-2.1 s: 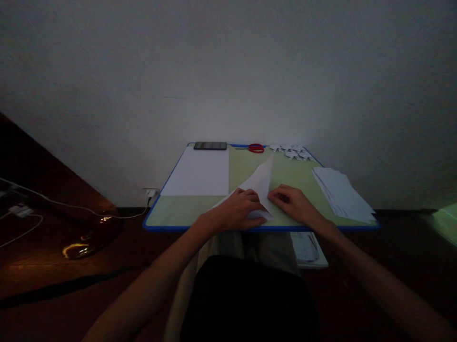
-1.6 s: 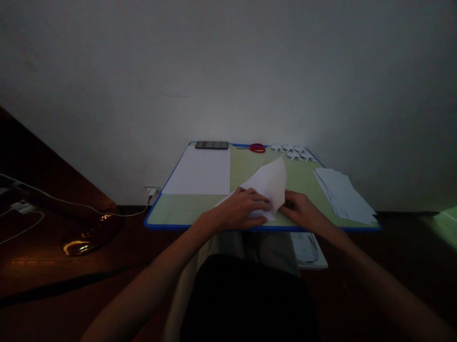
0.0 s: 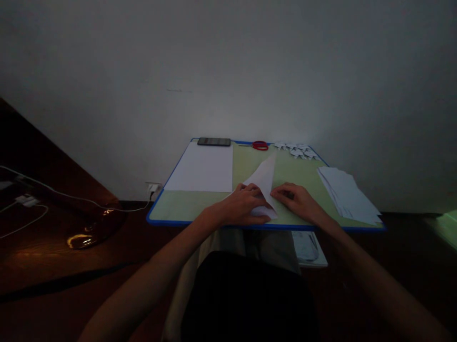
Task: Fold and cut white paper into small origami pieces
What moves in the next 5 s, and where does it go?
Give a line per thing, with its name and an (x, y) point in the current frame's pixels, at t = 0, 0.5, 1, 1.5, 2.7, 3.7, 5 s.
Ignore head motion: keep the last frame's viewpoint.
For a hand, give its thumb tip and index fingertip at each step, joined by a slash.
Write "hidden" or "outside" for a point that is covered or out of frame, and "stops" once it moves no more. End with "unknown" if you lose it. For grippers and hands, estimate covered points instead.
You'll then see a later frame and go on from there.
folded white paper sheet: (260, 185) (266, 185) (263, 185) (265, 185) (266, 189) (265, 191) (264, 195)
left hand: (266, 220)/(271, 211) (267, 221)/(271, 211) (267, 220)/(271, 211) (267, 220)/(270, 212) (265, 203)/(268, 201) (265, 202)/(270, 201) (264, 203)/(266, 195)
right hand: (273, 194)/(270, 196) (282, 196)/(273, 199) (278, 193)/(271, 196) (279, 196)/(272, 200) (276, 193)/(271, 196) (274, 187)/(269, 190) (271, 185)/(267, 186)

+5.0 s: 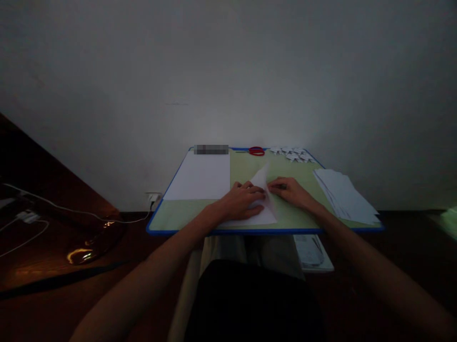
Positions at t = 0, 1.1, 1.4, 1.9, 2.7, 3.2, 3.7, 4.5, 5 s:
left hand: (262, 208)/(264, 201) (263, 210)/(264, 200) (266, 213)/(266, 200) (271, 211)/(273, 201) stops
right hand: (268, 190)/(265, 191) (270, 190)/(265, 191) (272, 193)/(267, 194) (278, 194)/(274, 196) (273, 190)/(270, 192) (270, 188)/(269, 189) (273, 191)/(271, 193) (271, 185)/(268, 187) (272, 185)/(268, 187)

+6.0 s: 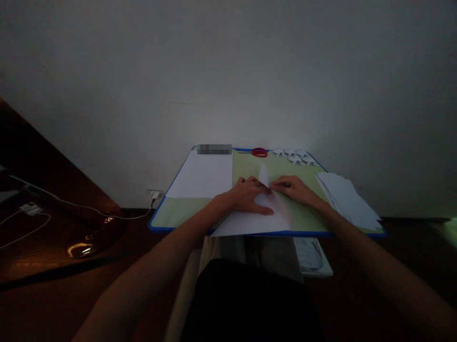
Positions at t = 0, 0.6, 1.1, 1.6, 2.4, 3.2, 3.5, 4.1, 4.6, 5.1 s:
left hand: (273, 216)/(270, 195) (272, 215)/(272, 192) (269, 199)/(271, 191) (268, 198)/(270, 194) (267, 199)/(270, 192) (268, 200)/(269, 189) (268, 200)/(268, 189) (269, 201)/(266, 185) (265, 197)/(267, 187) (266, 196)/(269, 188)
right hand: (272, 188)/(269, 188) (277, 189)/(271, 190) (274, 185)/(269, 185) (269, 180)/(267, 181) (270, 180)/(266, 181) (273, 184)/(269, 186) (267, 179)/(267, 179) (266, 179)/(267, 177) (272, 185)/(266, 183) (273, 186)/(267, 183)

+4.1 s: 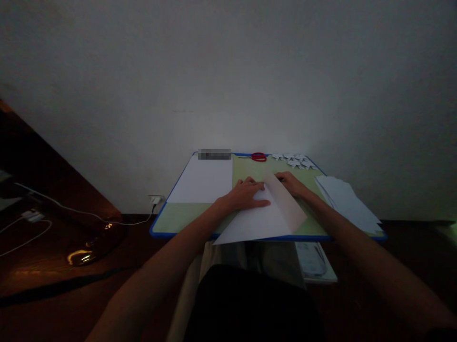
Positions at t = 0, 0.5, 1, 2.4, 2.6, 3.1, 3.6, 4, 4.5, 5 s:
folded white paper sheet: (267, 213) (265, 213) (269, 212) (266, 217) (268, 219) (276, 220) (275, 217) (274, 219) (275, 215) (274, 208)
left hand: (269, 205)/(265, 189) (265, 201)/(267, 191) (266, 200)/(268, 193) (258, 179)/(257, 174) (258, 184)/(259, 178) (256, 180)/(253, 179) (254, 176)/(250, 178) (257, 175)/(253, 177) (256, 173)/(250, 175) (252, 171)/(246, 173)
right hand: (265, 183)/(266, 182) (271, 189)/(266, 188) (273, 190)/(267, 188) (268, 190)/(263, 187) (267, 190)/(263, 188) (260, 181)/(256, 185) (264, 185)/(263, 190) (272, 193)/(270, 194) (276, 195)/(277, 194) (286, 197)/(286, 197)

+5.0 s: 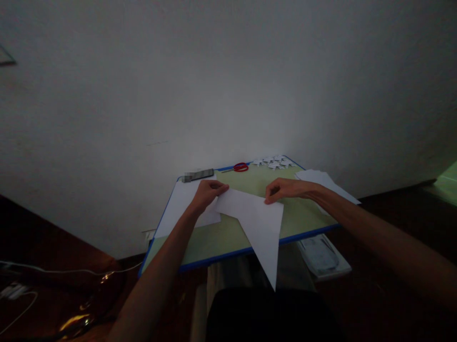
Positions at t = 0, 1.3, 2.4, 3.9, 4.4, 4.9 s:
folded white paper sheet: (258, 219) (241, 195) (240, 199) (246, 194) (250, 209) (252, 203)
left hand: (231, 187)/(227, 190) (212, 203)/(204, 212) (235, 171)/(233, 172) (219, 210)/(215, 222) (233, 235)/(235, 230) (237, 244)/(233, 232)
right hand: (266, 205)/(268, 204) (239, 170)/(238, 167) (234, 170)/(235, 172) (240, 162)/(242, 164) (232, 185)/(234, 182) (236, 219)/(235, 222)

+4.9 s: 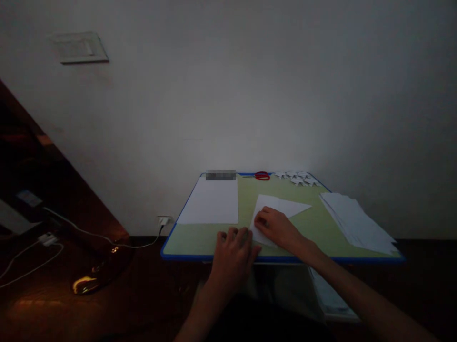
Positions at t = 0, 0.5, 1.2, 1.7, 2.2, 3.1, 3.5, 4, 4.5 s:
folded white paper sheet: (275, 211) (272, 211) (272, 217) (268, 210) (266, 211) (255, 220) (258, 216) (275, 214) (280, 207)
left hand: (256, 247)/(253, 235) (256, 247)/(251, 237) (256, 247)/(252, 237) (255, 248)/(252, 238) (257, 249)/(252, 241) (255, 249)/(252, 243) (255, 248)/(252, 240) (286, 251)/(277, 245) (269, 237)/(266, 224)
right hand: (256, 223)/(254, 225) (253, 218)/(253, 221) (250, 207)/(253, 205) (242, 202)/(243, 196) (238, 197)/(239, 190) (244, 179)/(246, 175) (243, 179)/(247, 172) (256, 210)/(259, 207) (296, 221)/(280, 219)

